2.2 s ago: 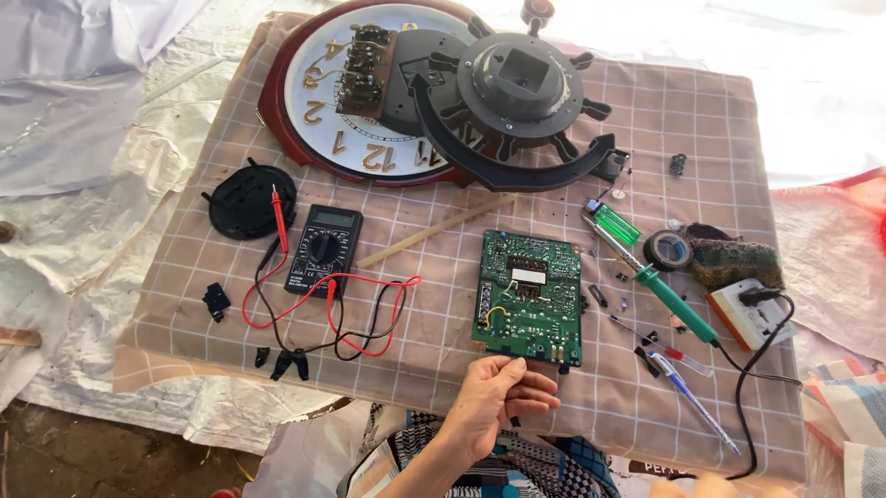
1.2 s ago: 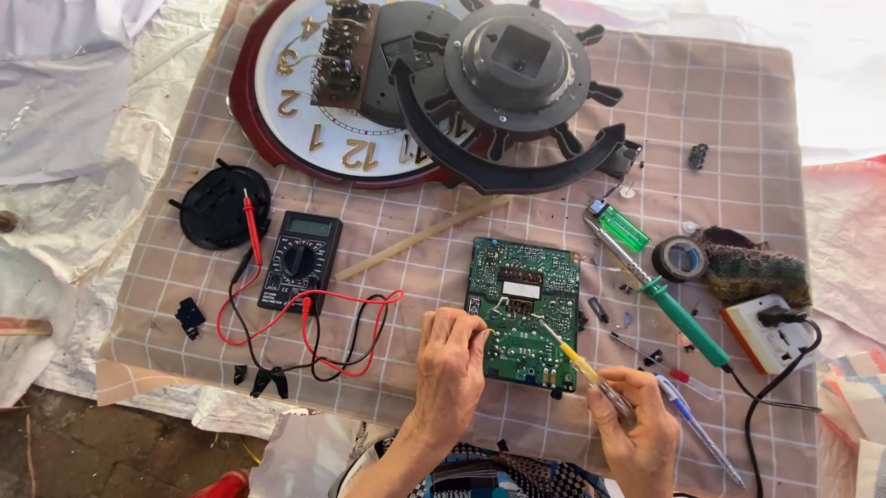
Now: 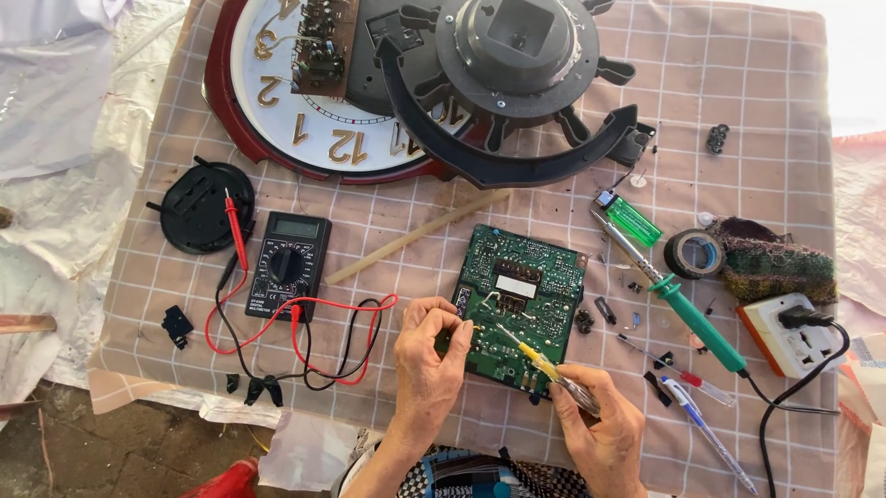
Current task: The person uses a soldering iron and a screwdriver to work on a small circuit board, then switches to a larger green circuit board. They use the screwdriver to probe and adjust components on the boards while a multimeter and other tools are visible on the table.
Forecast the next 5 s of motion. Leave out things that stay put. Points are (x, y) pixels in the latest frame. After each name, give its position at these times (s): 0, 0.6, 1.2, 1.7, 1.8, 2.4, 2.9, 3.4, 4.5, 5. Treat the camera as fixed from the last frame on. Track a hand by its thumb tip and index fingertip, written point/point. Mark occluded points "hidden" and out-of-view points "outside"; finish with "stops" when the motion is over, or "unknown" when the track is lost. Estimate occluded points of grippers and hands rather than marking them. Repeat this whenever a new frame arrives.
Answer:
yellow and clear screwdriver: (550, 369) (540, 365) (524, 369) (518, 371) (520, 376) (557, 355) (548, 356) (555, 347) (547, 337) (532, 312)
left hand: (468, 326)/(462, 335) (448, 320)/(464, 320) (461, 329)/(463, 315) (466, 337)/(459, 324) (465, 333)/(459, 322) (488, 291)/(474, 298) (487, 288)/(478, 300) (482, 288)/(480, 290) (475, 290)/(478, 288) (473, 289)/(478, 288)
right hand: (552, 392)/(562, 368) (542, 386)/(550, 366) (541, 404)/(530, 386) (529, 402)/(521, 375) (530, 404)/(530, 377) (556, 376)/(567, 359) (546, 379)/(556, 361) (555, 368)/(567, 350) (551, 357)/(565, 340) (527, 317)/(545, 306)

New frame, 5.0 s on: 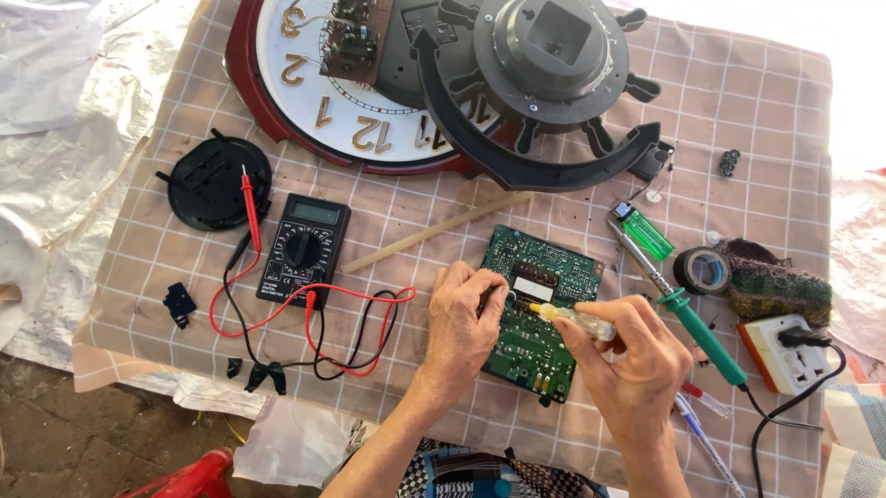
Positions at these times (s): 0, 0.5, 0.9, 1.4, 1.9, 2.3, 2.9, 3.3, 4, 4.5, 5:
yellow and clear screwdriver: (565, 318) (579, 340) (583, 340) (578, 340) (554, 326) (562, 328) (584, 335) (607, 346) (597, 365) (590, 348) (581, 347)
left hand: (501, 290)/(505, 290) (504, 293)/(506, 292) (504, 294)/(504, 292) (503, 295)/(508, 290) (505, 295)/(510, 291) (505, 296)/(510, 292) (506, 299)/(510, 295) (502, 305)/(509, 304) (497, 329)/(505, 326) (486, 326)/(492, 324) (485, 321)/(490, 319)
right hand: (559, 324)/(579, 313) (586, 359)/(607, 349) (595, 356)/(616, 345) (585, 359)/(597, 341) (562, 337)/(567, 323) (567, 346)/(587, 325) (599, 347)/(617, 338) (634, 356)/(637, 351) (612, 375)/(618, 360) (612, 362)/(618, 353) (608, 356)/(612, 344)

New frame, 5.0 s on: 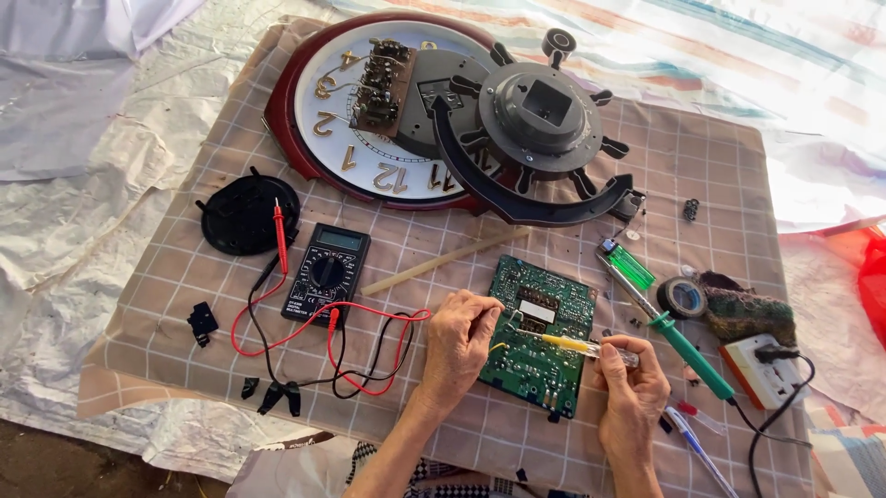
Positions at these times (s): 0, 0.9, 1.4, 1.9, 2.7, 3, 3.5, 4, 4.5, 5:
yellow and clear screwdriver: (580, 347) (575, 319) (572, 336) (571, 330) (579, 324) (579, 328) (575, 344) stops
right hand: (605, 353)/(608, 343) (606, 314)/(596, 311) (593, 348)/(593, 334) (590, 343)/(575, 328) (607, 330)/(588, 318) (603, 335)/(584, 324) (591, 365)/(578, 353) (592, 362)/(581, 349) (592, 355)/(580, 346) (587, 369)/(576, 352)

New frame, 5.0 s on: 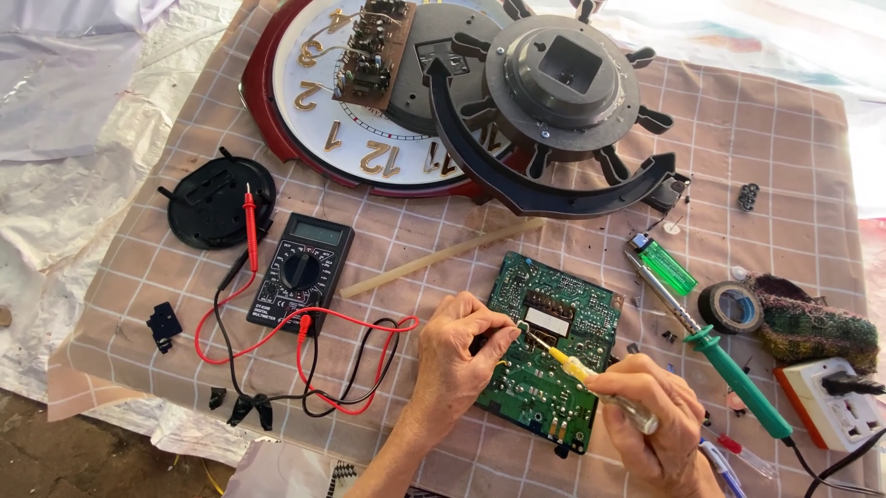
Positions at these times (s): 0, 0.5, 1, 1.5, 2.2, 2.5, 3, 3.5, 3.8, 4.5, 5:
yellow and clear screwdriver: (586, 375) (583, 380) (581, 381) (597, 364) (602, 360) (601, 361) (601, 361) (593, 372) (577, 380) (587, 350) (593, 343)
right hand: (605, 408)/(592, 386) (600, 410)/(588, 388) (598, 418)/(586, 393) (623, 377)/(609, 366) (637, 371)/(617, 361) (634, 369)/(615, 362) (635, 370)/(615, 362) (615, 399)/(602, 381) (590, 412)/(582, 394) (595, 346)/(603, 350) (596, 350)/(629, 332)

